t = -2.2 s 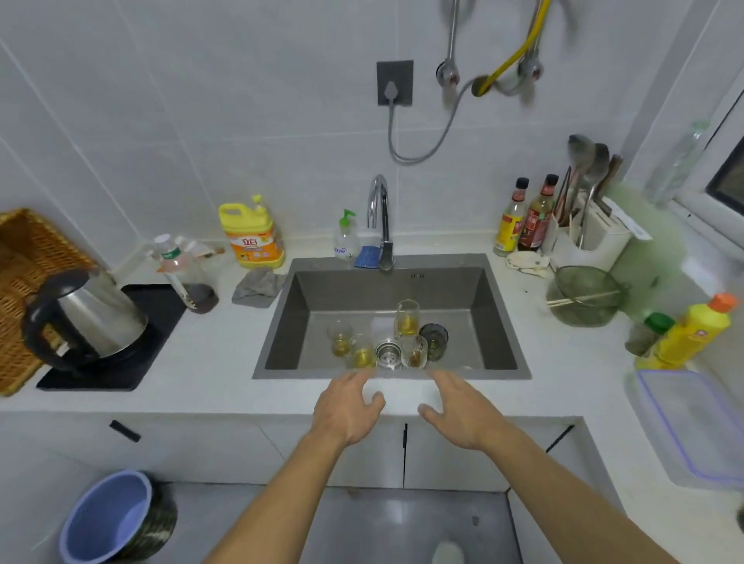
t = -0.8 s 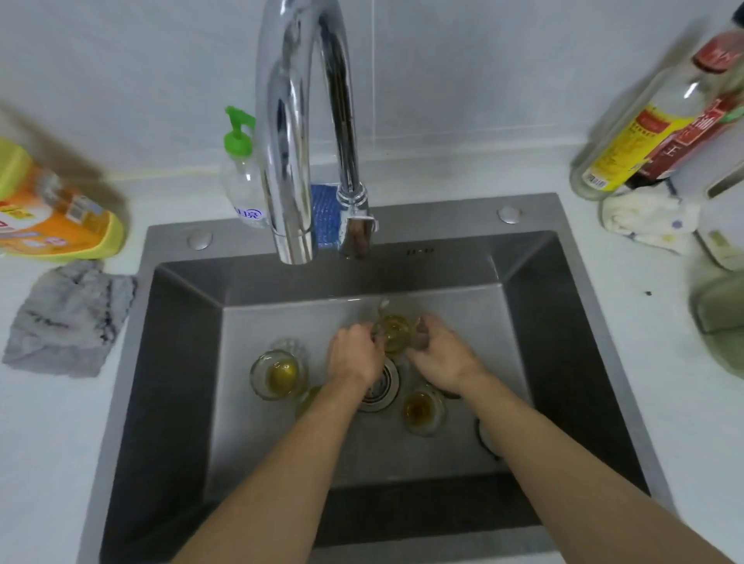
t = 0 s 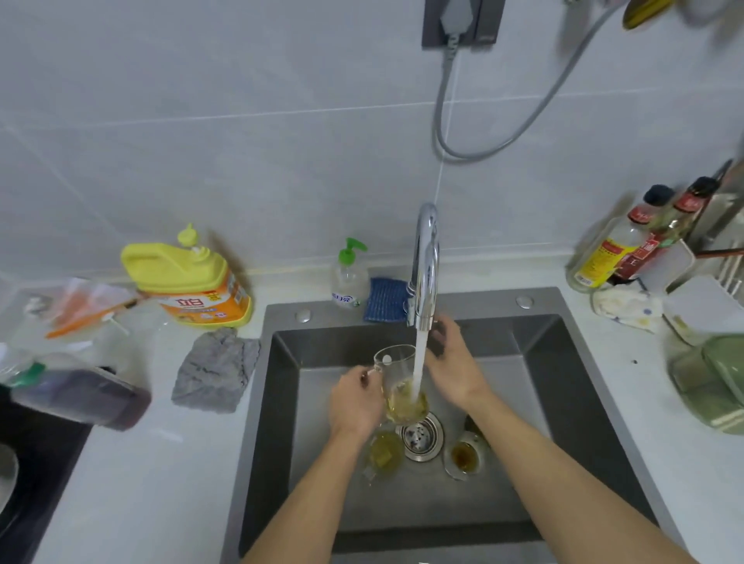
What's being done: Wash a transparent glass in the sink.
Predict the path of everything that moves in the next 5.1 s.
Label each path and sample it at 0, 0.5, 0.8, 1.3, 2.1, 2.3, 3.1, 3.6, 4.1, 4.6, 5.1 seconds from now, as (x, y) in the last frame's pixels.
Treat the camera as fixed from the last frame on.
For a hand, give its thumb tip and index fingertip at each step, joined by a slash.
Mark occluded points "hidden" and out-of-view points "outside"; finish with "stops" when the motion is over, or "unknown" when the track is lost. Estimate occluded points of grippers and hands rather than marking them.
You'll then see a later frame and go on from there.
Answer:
tall clear glass mug with blue sticker: (401, 385) (415, 405) (420, 387) (415, 389) (413, 375) (397, 372) (404, 390) (398, 394) (407, 387) (412, 377) (406, 386)
left hand: (374, 373)/(382, 390) (394, 369)/(401, 386) (395, 367)/(411, 371) (396, 360)/(414, 369) (387, 354)/(404, 363) (401, 356)/(391, 367) (407, 361)/(403, 380) (397, 367)/(398, 387) (399, 355)/(416, 379) (414, 361)/(421, 370) (377, 381)/(412, 382)
right hand: (417, 348)/(432, 319) (423, 370)/(419, 370) (409, 368)/(416, 377) (429, 358)/(412, 368) (410, 385)/(442, 356) (422, 375)/(399, 392) (412, 388)/(431, 394) (413, 374)/(397, 388) (416, 371)/(404, 380) (416, 354)/(426, 338) (414, 360)/(431, 339)

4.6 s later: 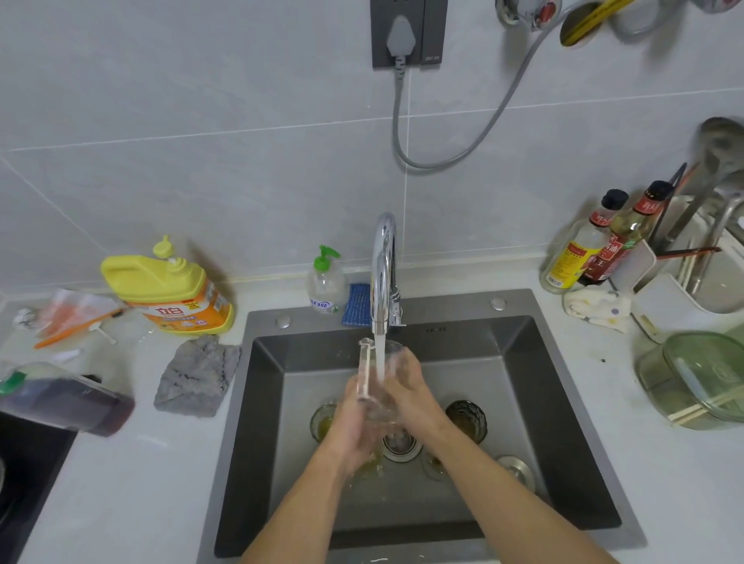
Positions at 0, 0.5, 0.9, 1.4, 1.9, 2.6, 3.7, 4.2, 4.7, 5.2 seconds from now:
tall clear glass mug with blue sticker: (380, 379) (376, 388) (383, 389) (372, 402) (376, 388) (377, 393) (372, 380) (377, 387) stops
left hand: (379, 363)/(390, 372) (347, 383)/(382, 383) (356, 368)/(379, 375) (350, 386)/(375, 399) (356, 364)/(374, 380) (361, 363)/(375, 380) (349, 362)/(366, 370) (356, 362)/(382, 374) (358, 354)/(369, 367) (371, 370)/(385, 379)
right hand: (380, 357)/(395, 341) (380, 363)/(399, 342) (387, 365)/(404, 373) (374, 363)/(383, 378) (359, 384)/(396, 408) (363, 392)/(370, 416) (372, 376)/(371, 405) (365, 403)/(368, 399) (376, 377)/(375, 403) (378, 369)/(378, 403)

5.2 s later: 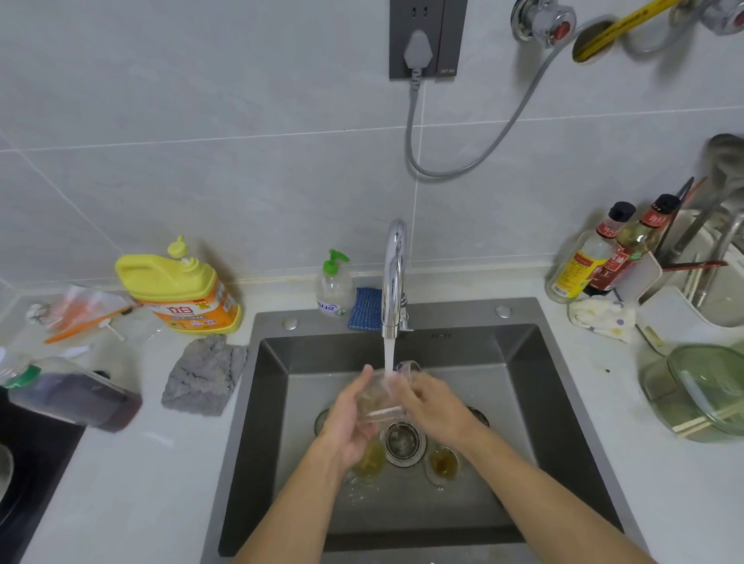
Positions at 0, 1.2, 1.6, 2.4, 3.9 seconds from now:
left hand: (378, 374)/(391, 383) (370, 365)/(389, 378) (369, 367)/(392, 376) (350, 373)/(366, 393) (372, 369)/(386, 365)
right hand: (386, 373)/(385, 407) (380, 376)/(373, 383) (373, 376)/(368, 381) (393, 371)/(400, 370) (381, 349)/(390, 357)

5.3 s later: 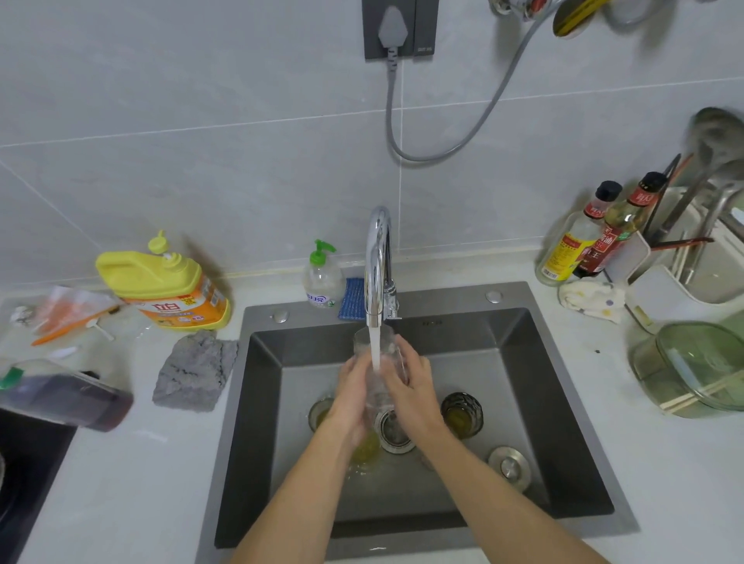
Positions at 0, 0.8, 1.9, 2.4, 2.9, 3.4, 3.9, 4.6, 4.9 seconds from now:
tall clear glass mug with blue sticker: (380, 366) (381, 377) (382, 392) (375, 382) (362, 377) (369, 382) (392, 403) (425, 376) (437, 392)
left hand: (378, 346)/(381, 351) (377, 340)/(394, 353) (375, 363)/(378, 367) (390, 362)/(377, 361) (359, 349)/(372, 383) (397, 374)/(366, 365) (385, 369)/(398, 404) (439, 384)/(422, 351) (452, 406)/(443, 356)
right hand: (381, 355)/(393, 331) (380, 343)/(387, 333) (379, 337)/(383, 366) (395, 327)/(374, 331) (382, 343)/(371, 354) (384, 315)/(380, 310) (414, 377)/(399, 381) (460, 370)/(446, 379) (478, 389)/(461, 397)

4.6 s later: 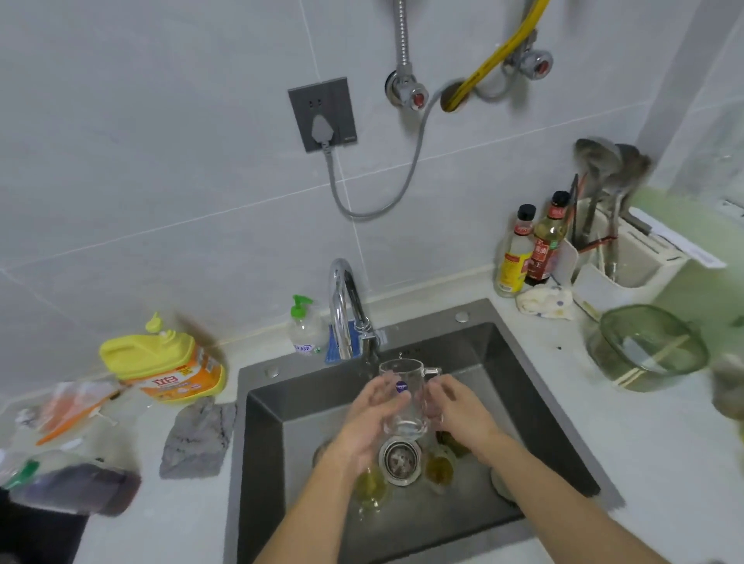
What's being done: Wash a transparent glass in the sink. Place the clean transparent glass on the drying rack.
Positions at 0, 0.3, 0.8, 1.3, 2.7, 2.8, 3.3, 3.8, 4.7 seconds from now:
tall clear glass mug with blue sticker: (403, 397) (414, 408) (595, 516) hidden hidden hidden hidden hidden hidden
left hand: (414, 400)/(399, 376) (424, 416)/(416, 376) outside/(596, 481) unknown
right hand: (432, 385)/(422, 397) (447, 397)/(436, 408) (674, 545)/(644, 544) unknown

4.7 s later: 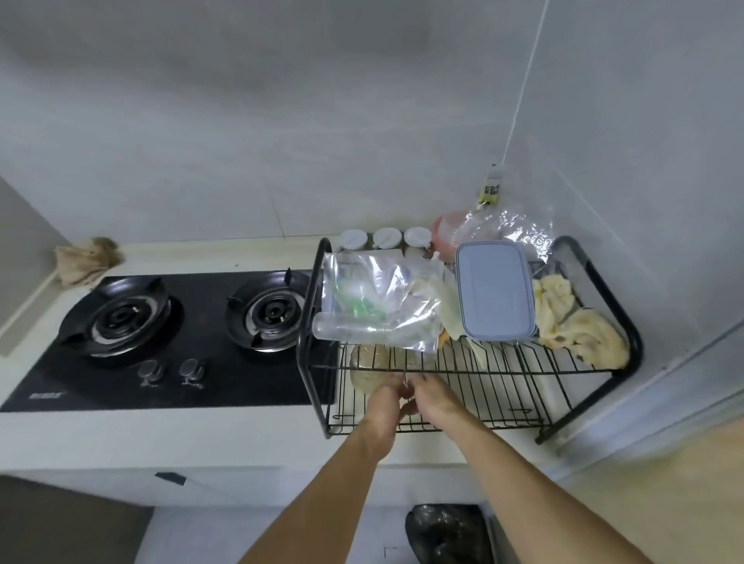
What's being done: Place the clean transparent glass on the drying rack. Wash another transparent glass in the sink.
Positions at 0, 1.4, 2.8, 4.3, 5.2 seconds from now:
left hand: (402, 386)/(422, 387) outside unknown
right hand: (413, 377)/(400, 396) outside outside outside outside

